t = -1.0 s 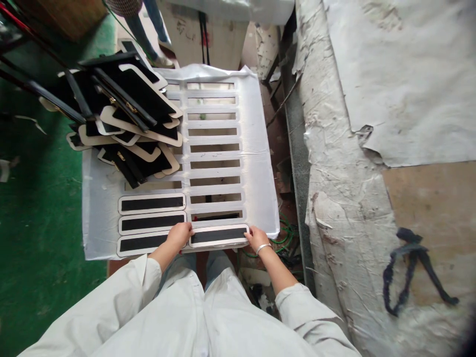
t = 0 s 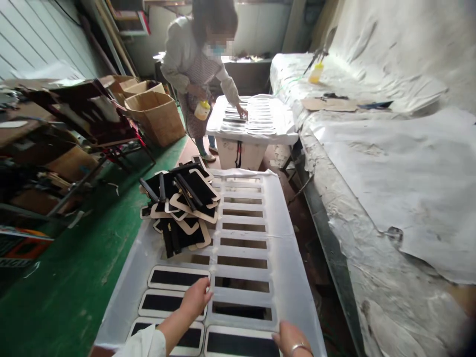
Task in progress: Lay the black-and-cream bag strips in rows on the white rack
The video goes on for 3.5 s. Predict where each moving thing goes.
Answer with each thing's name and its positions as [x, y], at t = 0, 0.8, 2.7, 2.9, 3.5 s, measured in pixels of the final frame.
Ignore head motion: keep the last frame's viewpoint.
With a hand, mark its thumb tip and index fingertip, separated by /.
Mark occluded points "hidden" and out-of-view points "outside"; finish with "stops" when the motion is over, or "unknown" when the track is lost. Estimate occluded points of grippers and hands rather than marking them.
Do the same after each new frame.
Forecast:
black-and-cream bag strip: hidden [189, 221] [249, 325] [244, 322] [240, 314]
left hand: [208, 291]/[208, 287] [178, 225]/[174, 216] [223, 319]/[219, 319] [216, 316]/[213, 318] [210, 307]/[208, 312]
right hand: [273, 333]/[281, 335] [210, 263]/[212, 245] [270, 300]/[271, 314] [271, 319]/[271, 315] [269, 317]/[272, 318]

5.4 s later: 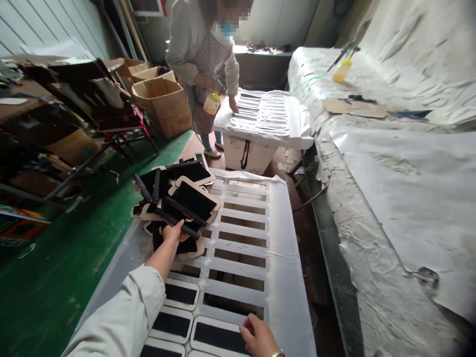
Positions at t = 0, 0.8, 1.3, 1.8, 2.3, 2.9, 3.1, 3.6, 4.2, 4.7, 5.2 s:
black-and-cream bag strip: [178, 218] [221, 292] [260, 345] outside [237, 321] [232, 311] [231, 311] [229, 309] [228, 309] [228, 306] [232, 310]
left hand: [183, 219]/[179, 223] [191, 325]/[203, 323] outside/[238, 352] outside [224, 311]/[218, 306] [200, 309]/[198, 305] [198, 307]/[197, 304] [196, 307]/[195, 306] [198, 305]/[195, 307] [195, 304]/[194, 304] [196, 302]/[192, 300]
right hand: [241, 327]/[244, 331] [239, 285]/[229, 295] outside/[240, 356] outside/[265, 336] [268, 324]/[268, 320] [264, 317]/[263, 317] [261, 317]/[264, 323] [259, 313]/[264, 318] stops

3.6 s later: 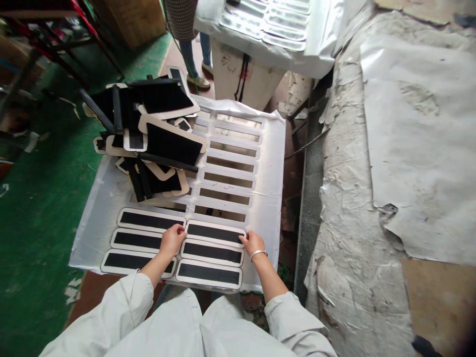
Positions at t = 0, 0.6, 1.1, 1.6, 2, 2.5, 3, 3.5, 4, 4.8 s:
black-and-cream bag strip: [173, 145] [173, 145] [173, 145] [173, 145] [173, 145] [195, 170] [247, 253] [238, 248] [229, 226] [220, 216]
left hand: [185, 233]/[184, 232] [187, 231]/[184, 233] [184, 231]/[183, 231] [185, 230]/[181, 228] [167, 163]/[163, 167] [192, 196]/[196, 191] [208, 240]/[221, 237] [206, 227]/[219, 220] [203, 221]/[199, 223] [195, 210]/[193, 214]

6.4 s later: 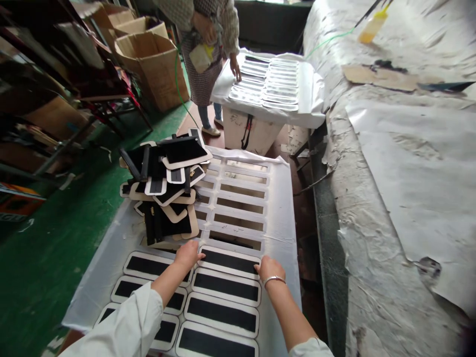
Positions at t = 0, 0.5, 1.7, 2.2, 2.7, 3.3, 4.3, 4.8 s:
black-and-cream bag strip: hidden [141, 174] [228, 269] [261, 312] [262, 262] [266, 247] [247, 240] [244, 240]
left hand: [202, 252]/[195, 251] [159, 194]/[159, 182] [197, 335]/[217, 317] [195, 287]/[206, 265] [213, 266]/[212, 260] [229, 239]/[225, 241] [209, 238]/[206, 238] [211, 241]/[205, 238]
right hand: [256, 267]/[260, 266] [247, 265]/[252, 270] [215, 262]/[215, 258] [240, 298]/[228, 288] [248, 261]/[245, 259] [271, 251]/[273, 254] [262, 243]/[263, 244] [262, 243]/[264, 245]

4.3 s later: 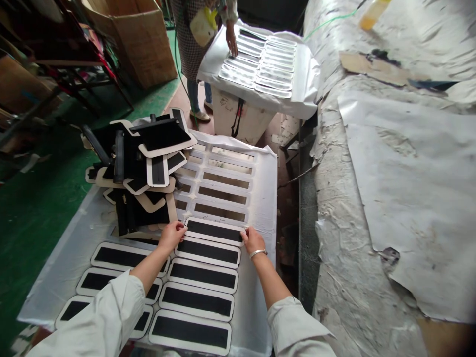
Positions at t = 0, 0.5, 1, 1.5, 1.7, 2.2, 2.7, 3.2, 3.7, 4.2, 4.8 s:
black-and-cream bag strip: [158, 170] [158, 170] [158, 170] [158, 170] [158, 170] [158, 169] [180, 222] [199, 243] [212, 234] [229, 211] [220, 207]
left hand: [187, 227]/[185, 228] [189, 231]/[184, 227] [186, 227]/[183, 228] [185, 225]/[184, 226] [181, 221]/[182, 218] [145, 182]/[157, 177] [155, 254]/[170, 245] [185, 246]/[183, 226] [193, 219]/[194, 220] [208, 199]/[206, 201] [197, 213]/[193, 208]

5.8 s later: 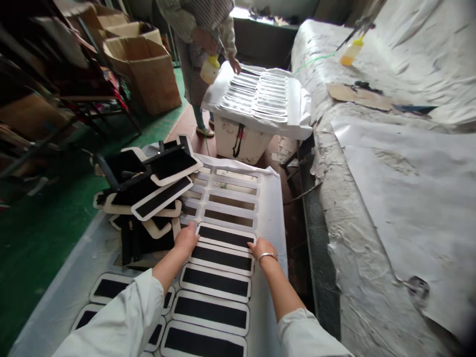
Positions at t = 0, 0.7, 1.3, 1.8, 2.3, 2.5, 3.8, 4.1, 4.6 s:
black-and-cream bag strip: [162, 197] [163, 197] [147, 266] [98, 342] [124, 288] [140, 282] [134, 269] [139, 267] [138, 266]
left hand: [198, 234]/[194, 229] [145, 211]/[139, 211] [92, 294]/[101, 287] outside/[34, 353] [69, 285]/[78, 291] [96, 272]/[95, 282] [97, 257]/[101, 265] [105, 255]/[98, 266] [102, 256]/[95, 266]
right hand: [250, 243]/[256, 245] [234, 245]/[237, 252] [173, 248]/[190, 234] [145, 330]/[157, 304] [151, 287]/[164, 281] [164, 284]/[175, 278] [157, 270]/[164, 271] [164, 272]/[172, 269] [168, 265]/[170, 264]

